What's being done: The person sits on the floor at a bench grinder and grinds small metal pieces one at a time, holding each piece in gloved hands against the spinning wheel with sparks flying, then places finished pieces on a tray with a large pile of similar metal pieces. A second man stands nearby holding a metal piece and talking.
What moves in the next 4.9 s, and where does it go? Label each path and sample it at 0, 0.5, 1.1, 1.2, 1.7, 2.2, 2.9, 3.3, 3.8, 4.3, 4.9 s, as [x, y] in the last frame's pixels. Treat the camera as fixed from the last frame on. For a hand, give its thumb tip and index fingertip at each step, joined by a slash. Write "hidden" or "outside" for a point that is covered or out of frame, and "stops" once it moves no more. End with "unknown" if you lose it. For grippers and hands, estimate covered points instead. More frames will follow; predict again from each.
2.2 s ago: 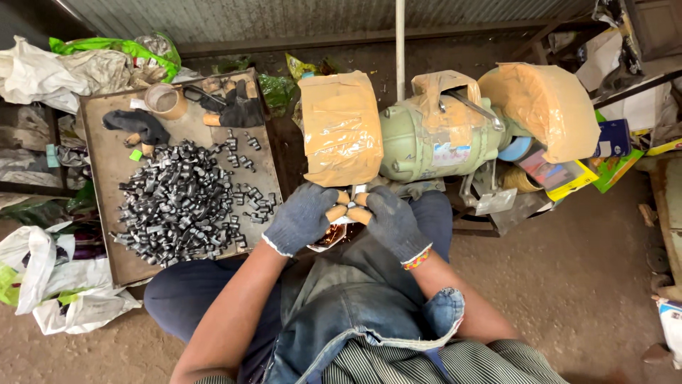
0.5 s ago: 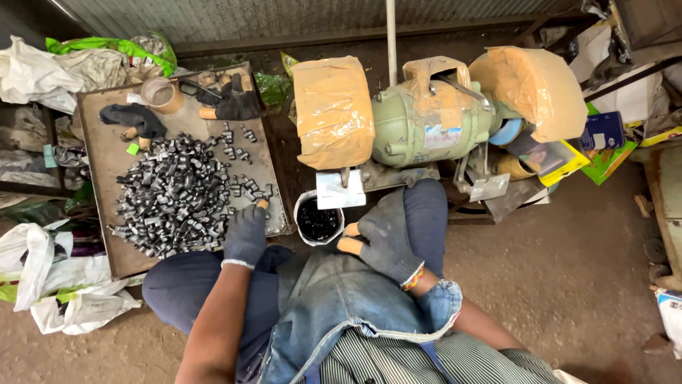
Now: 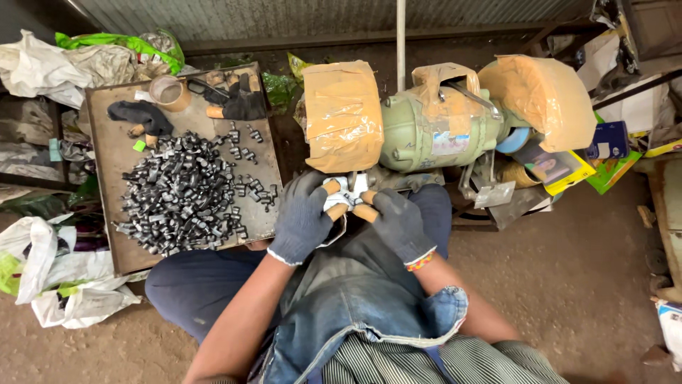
small metal piece: [266, 201] [266, 201] [266, 201] [266, 201] [266, 201] [304, 223] [351, 194] [346, 194] [339, 194] hidden hidden
small metal piece: [274, 191] [274, 191] [274, 191] [274, 191] [274, 191] [274, 191] [274, 191] [274, 191] [274, 191] [298, 192] [329, 193]
left hand: [344, 206]/[335, 186] [339, 202]/[337, 193] [335, 205]/[333, 194] [333, 204]/[331, 191] [305, 221]/[298, 204] [308, 226]/[302, 213] [344, 201]/[341, 189] [333, 203]/[330, 192] [333, 204]/[326, 191] [293, 208]/[289, 194] [332, 246]/[346, 221]
right hand: [358, 209]/[364, 198] [352, 204]/[359, 189] [345, 199]/[361, 188] [343, 198]/[360, 184] [350, 242]/[360, 233] [342, 249]/[343, 224] [355, 205]/[359, 193] [351, 205]/[358, 193] [346, 199]/[360, 188] [358, 246]/[365, 237] [343, 235]/[346, 212]

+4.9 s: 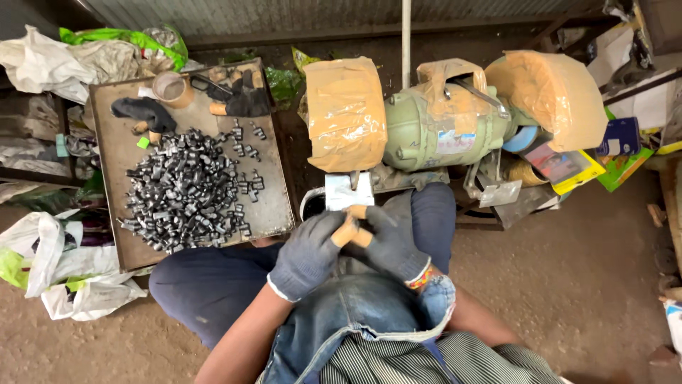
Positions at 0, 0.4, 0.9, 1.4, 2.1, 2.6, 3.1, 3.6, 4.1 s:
small metal piece: [332, 192] [355, 193] [359, 193] [350, 192] [344, 232] hidden hidden hidden hidden
small metal piece: hidden [257, 180] [257, 180] [257, 180] [257, 180] [309, 191] [356, 202] [356, 195] [352, 194]
left hand: [335, 245]/[349, 220] [350, 200]/[344, 182] [353, 201]/[347, 184] [332, 202]/[336, 191] [339, 244]/[331, 225] [279, 189]/[274, 174] [343, 211]/[336, 184] [345, 201]/[342, 190] [332, 202]/[339, 189]
right hand: [346, 234]/[349, 211] [360, 204]/[364, 193] [363, 205]/[370, 194] [355, 202]/[364, 191] [358, 236]/[369, 219] [360, 253]/[365, 238] [364, 213]/[369, 200] [359, 202]/[363, 192] [353, 201]/[369, 190]

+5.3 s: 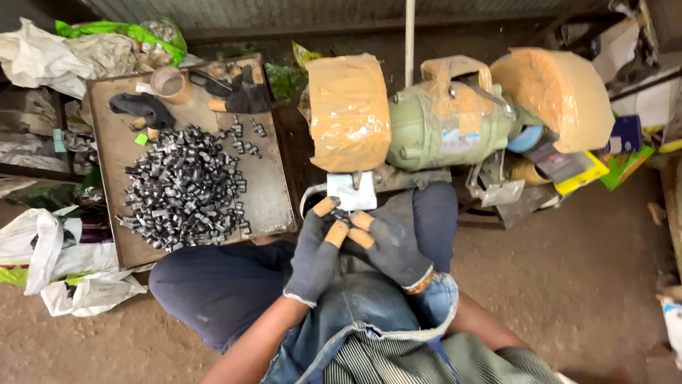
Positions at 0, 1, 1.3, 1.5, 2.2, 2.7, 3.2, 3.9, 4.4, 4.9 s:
small metal piece: [341, 215] [349, 191] [342, 192] hidden hidden hidden hidden hidden hidden hidden
pile of metal pieces: [184, 190] [184, 190] [184, 190] [184, 190] [184, 190] [184, 190] [180, 189] [188, 190] [199, 190] [202, 190]
left hand: [338, 223]/[331, 200] [333, 199]/[335, 189] [337, 206]/[331, 191] [341, 232]/[337, 214] [262, 198]/[265, 179] [259, 203]/[262, 184] [217, 166]/[172, 148] [290, 203]/[282, 189] [227, 132]/[191, 105] [249, 162]/[230, 151]
right hand: [350, 236]/[352, 219] [353, 201]/[366, 189] [351, 197]/[364, 186] [361, 223]/[373, 210] [361, 251]/[367, 240] [359, 250]/[366, 238] [403, 238]/[412, 228] stops

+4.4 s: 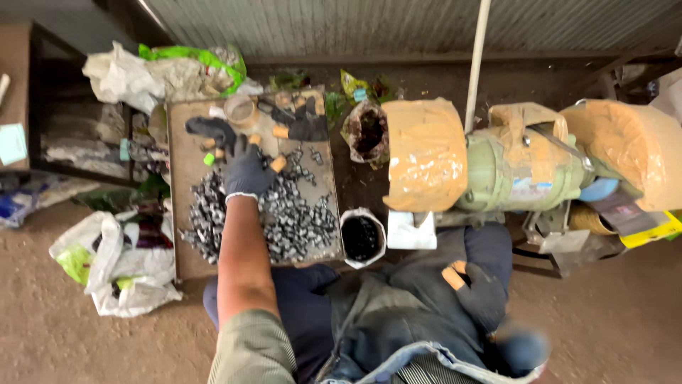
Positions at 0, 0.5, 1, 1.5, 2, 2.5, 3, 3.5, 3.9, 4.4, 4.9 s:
handful of metal pieces: hidden hidden hidden [269, 192] [326, 256] [280, 265] [330, 265] [364, 240] [312, 233] [351, 246] hidden
small metal piece: hidden hidden hidden hidden hidden [301, 273] [399, 264] [408, 228] stops
left hand: [288, 158]/[257, 131] [302, 186]/[285, 174] [303, 200]/[292, 198] [278, 174]/[277, 176] [295, 240]/[320, 246] [246, 279]/[265, 259] [312, 257]/[320, 248] [360, 227]/[358, 216] [284, 229]/[297, 238] [349, 236]/[349, 219] [400, 231]/[383, 216]
right hand: [447, 274]/[457, 265] [448, 274]/[457, 268] [442, 268]/[451, 262] [439, 267]/[449, 261] [359, 282]/[352, 274] [317, 305]/[317, 273] [410, 279]/[416, 259] [415, 242]/[420, 230] [422, 250]/[414, 240] stops

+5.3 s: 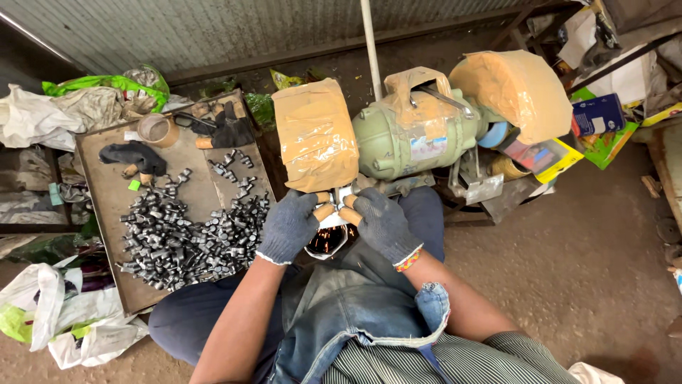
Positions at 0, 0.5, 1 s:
left hand: [329, 211]/[326, 200] [331, 218]/[325, 206] [325, 219]/[316, 211]

